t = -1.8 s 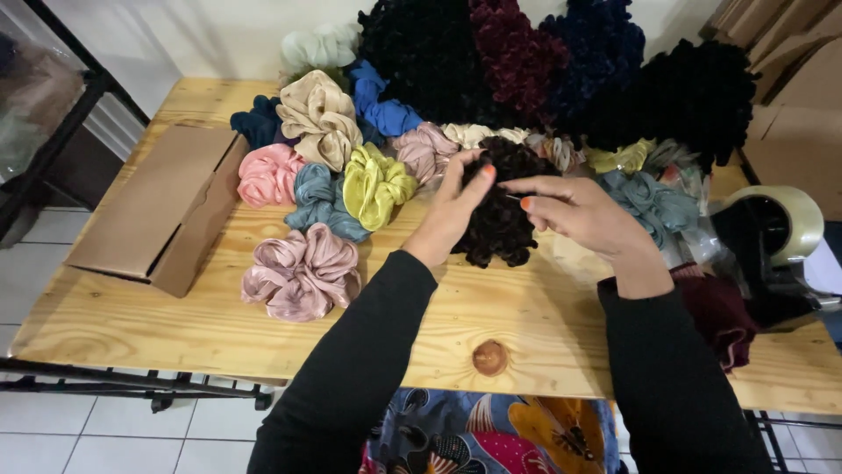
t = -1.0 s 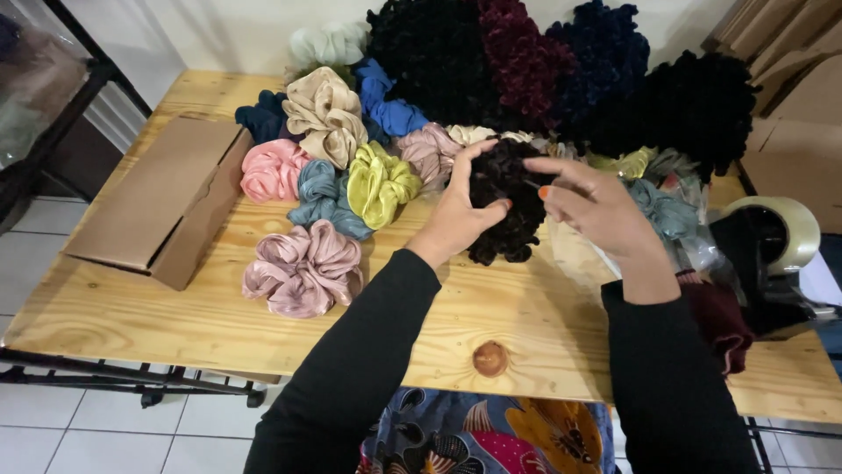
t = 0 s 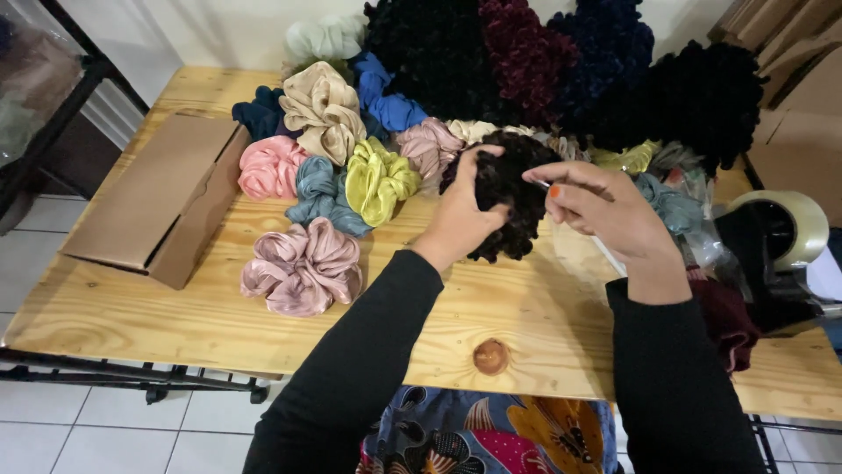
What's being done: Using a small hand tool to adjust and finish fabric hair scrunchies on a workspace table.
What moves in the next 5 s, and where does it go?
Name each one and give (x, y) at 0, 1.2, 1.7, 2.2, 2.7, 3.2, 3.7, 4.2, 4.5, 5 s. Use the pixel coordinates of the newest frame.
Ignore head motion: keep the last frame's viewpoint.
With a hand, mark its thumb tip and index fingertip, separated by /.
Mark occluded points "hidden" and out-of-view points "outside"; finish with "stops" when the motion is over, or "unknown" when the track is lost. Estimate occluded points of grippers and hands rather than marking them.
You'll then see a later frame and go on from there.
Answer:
small metal thread snips: (545, 186) (528, 193) (547, 182) (539, 192) (547, 180) (551, 176) (544, 184) (540, 194) (556, 174) (535, 181)
left hand: (513, 207)/(500, 147) (500, 169)/(484, 159) (503, 192)/(493, 159) (505, 185)/(492, 168) (497, 185)/(473, 131) (506, 207)/(512, 181) (505, 210)/(513, 186) (511, 206)/(504, 138) (510, 215)/(519, 176) (493, 173)/(491, 183)
right hand: (553, 190)/(532, 171) (541, 198)/(518, 184) (556, 186)/(533, 165) (550, 195)/(525, 179) (561, 183)/(545, 173) (558, 178)/(542, 164) (553, 185)/(539, 176) (549, 194)/(534, 182) (568, 176)/(548, 162) (537, 181)/(527, 168)

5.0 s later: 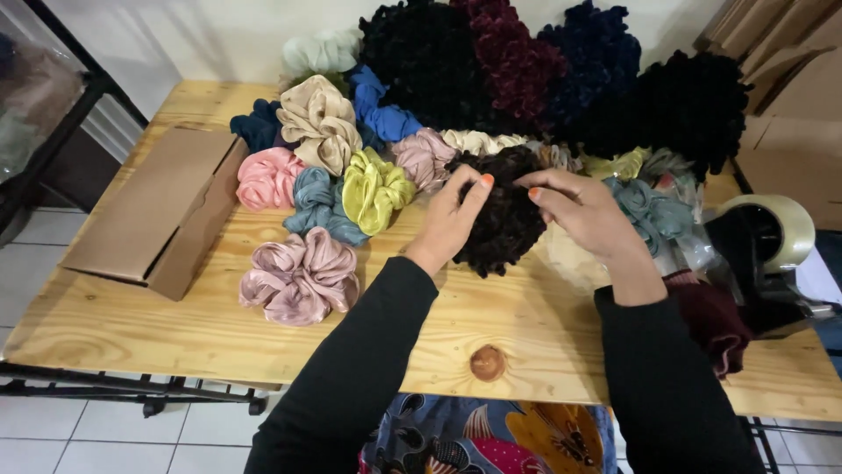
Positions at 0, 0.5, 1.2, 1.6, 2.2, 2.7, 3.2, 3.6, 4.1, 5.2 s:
small metal thread snips: (528, 190) (524, 193) (535, 187) (525, 194) (531, 191) (547, 185) (536, 193) (528, 202) (532, 195) (540, 191)
left hand: (486, 182)/(485, 192) (510, 215)/(496, 169) (505, 204)/(499, 196) (500, 211)/(489, 191) (505, 217)/(524, 163) (502, 213)/(521, 159) (507, 197)/(498, 186) (499, 211)/(493, 162) (496, 215)/(501, 176) (492, 193)/(485, 170)
right hand: (529, 190)/(519, 177) (533, 192)/(518, 183) (546, 193)/(526, 179) (532, 196)/(519, 188) (540, 193)/(528, 183) (554, 188)/(537, 177) (546, 195)/(529, 183) (539, 204)/(520, 188) (543, 199)/(530, 189) (549, 193)/(532, 179)

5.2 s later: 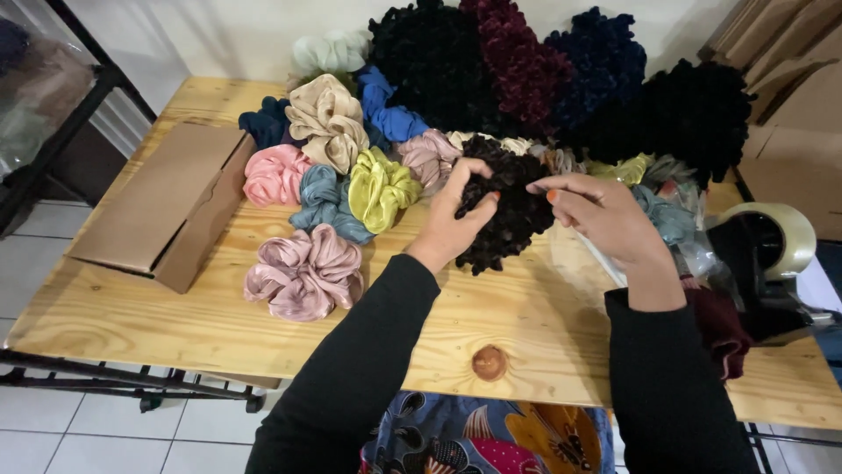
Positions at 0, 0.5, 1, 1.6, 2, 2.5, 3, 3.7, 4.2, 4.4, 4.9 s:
small metal thread snips: (545, 192) (542, 193) (534, 207) (523, 214) (529, 207) (541, 203) (543, 198) (524, 209) (515, 221) (512, 224) (524, 217)
left hand: (497, 194)/(491, 170) (506, 208)/(521, 162) (498, 200)/(503, 171) (504, 190)/(500, 180) (508, 204)/(501, 187) (486, 197)/(478, 143) (511, 222)/(517, 203) (501, 188)/(479, 159) (498, 188)/(477, 173) (491, 185)/(464, 175) (506, 202)/(506, 166)
right hand: (554, 195)/(537, 181) (552, 198)/(533, 184) (543, 207)/(527, 198) (536, 216)/(516, 196) (542, 203)/(524, 195) (550, 205)/(534, 194) (553, 199)/(539, 189) (534, 206)/(516, 193) (529, 219)/(507, 206) (525, 221)/(502, 206) (533, 217)/(517, 200)

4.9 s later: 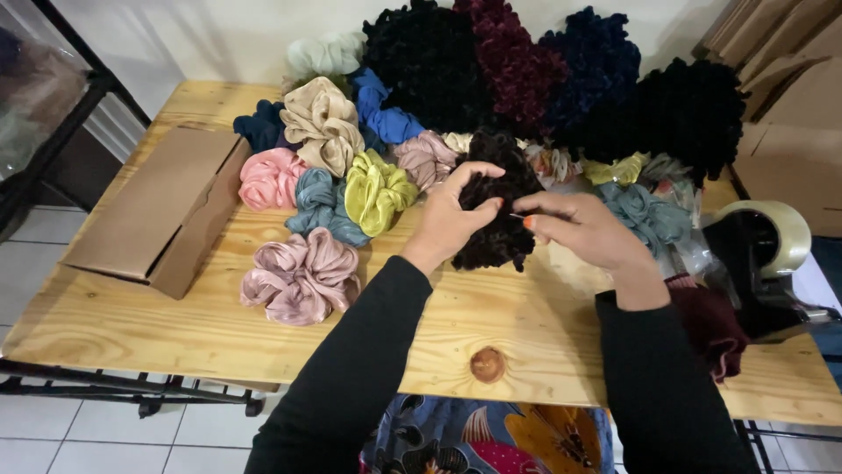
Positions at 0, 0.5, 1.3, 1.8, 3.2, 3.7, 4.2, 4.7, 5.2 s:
small metal thread snips: (521, 217) (527, 203) (537, 197) (536, 203) (546, 189) (541, 188) (529, 199) (535, 193) (543, 189)
left hand: (503, 203)/(502, 166) (507, 208)/(507, 169) (488, 205)/(486, 188) (505, 197)/(482, 195) (494, 200)/(484, 140) (497, 190)/(483, 180) (496, 199)/(503, 180) (501, 207)/(505, 169) (499, 207)/(501, 186)
right hand: (531, 218)/(514, 201) (538, 205)/(524, 193) (549, 200)/(529, 188) (545, 202)/(528, 195) (555, 192)/(536, 176) (553, 194)/(533, 175) (541, 200)/(522, 191) (546, 197)/(530, 184) (558, 195)/(536, 172)

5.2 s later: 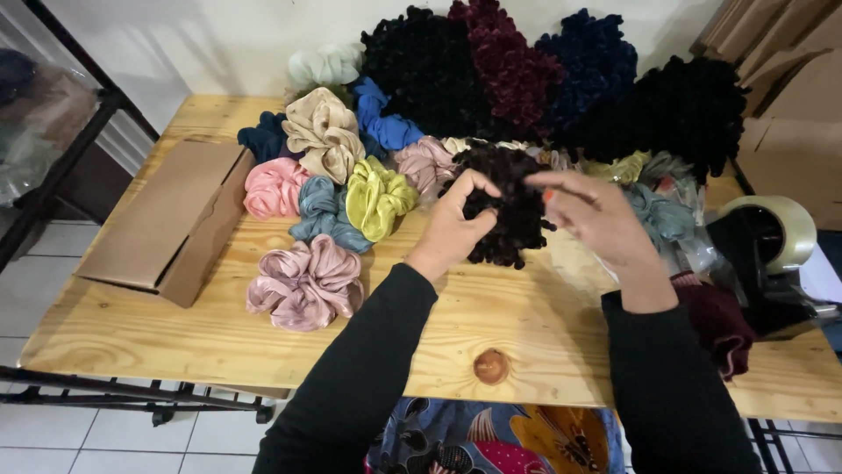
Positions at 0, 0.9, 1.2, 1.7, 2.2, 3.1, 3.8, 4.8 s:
small metal thread snips: (541, 191) (533, 194) (541, 197) (540, 196) (526, 203) (539, 196) (533, 197) (529, 202)
left hand: (498, 210)/(499, 190) (504, 221)/(494, 173) (505, 209)/(500, 189) (516, 211)/(501, 204) (496, 221)/(504, 163) (497, 210)/(506, 200) (503, 212)/(483, 176) (498, 216)/(507, 178)
right hand: (556, 197)/(534, 175) (547, 196)/(532, 188) (550, 198)/(536, 191) (546, 199)/(533, 192) (537, 205)/(522, 192) (548, 197)/(532, 185) (547, 198)/(530, 186) (539, 203)/(519, 191)

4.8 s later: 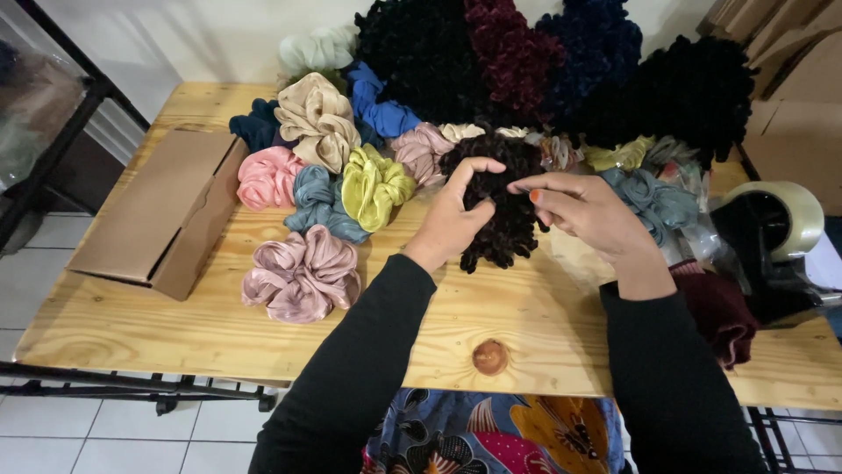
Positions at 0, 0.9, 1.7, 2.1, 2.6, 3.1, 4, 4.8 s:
small metal thread snips: (526, 191) (544, 182) (534, 183) (545, 177) (541, 180) (529, 187) stops
left hand: (494, 205)/(504, 166) (499, 206)/(495, 187) (497, 211)/(510, 183) (493, 188)/(487, 183) (475, 194)/(471, 171) (488, 197)/(487, 181) (491, 209)/(496, 165) (508, 193)/(498, 190)
right hand: (537, 192)/(516, 180) (552, 187)/(533, 172) (543, 185)/(529, 177) (558, 183)/(544, 171) (551, 185)/(530, 171) (541, 193)/(524, 176) (539, 189)/(521, 176) (533, 189)/(518, 179)

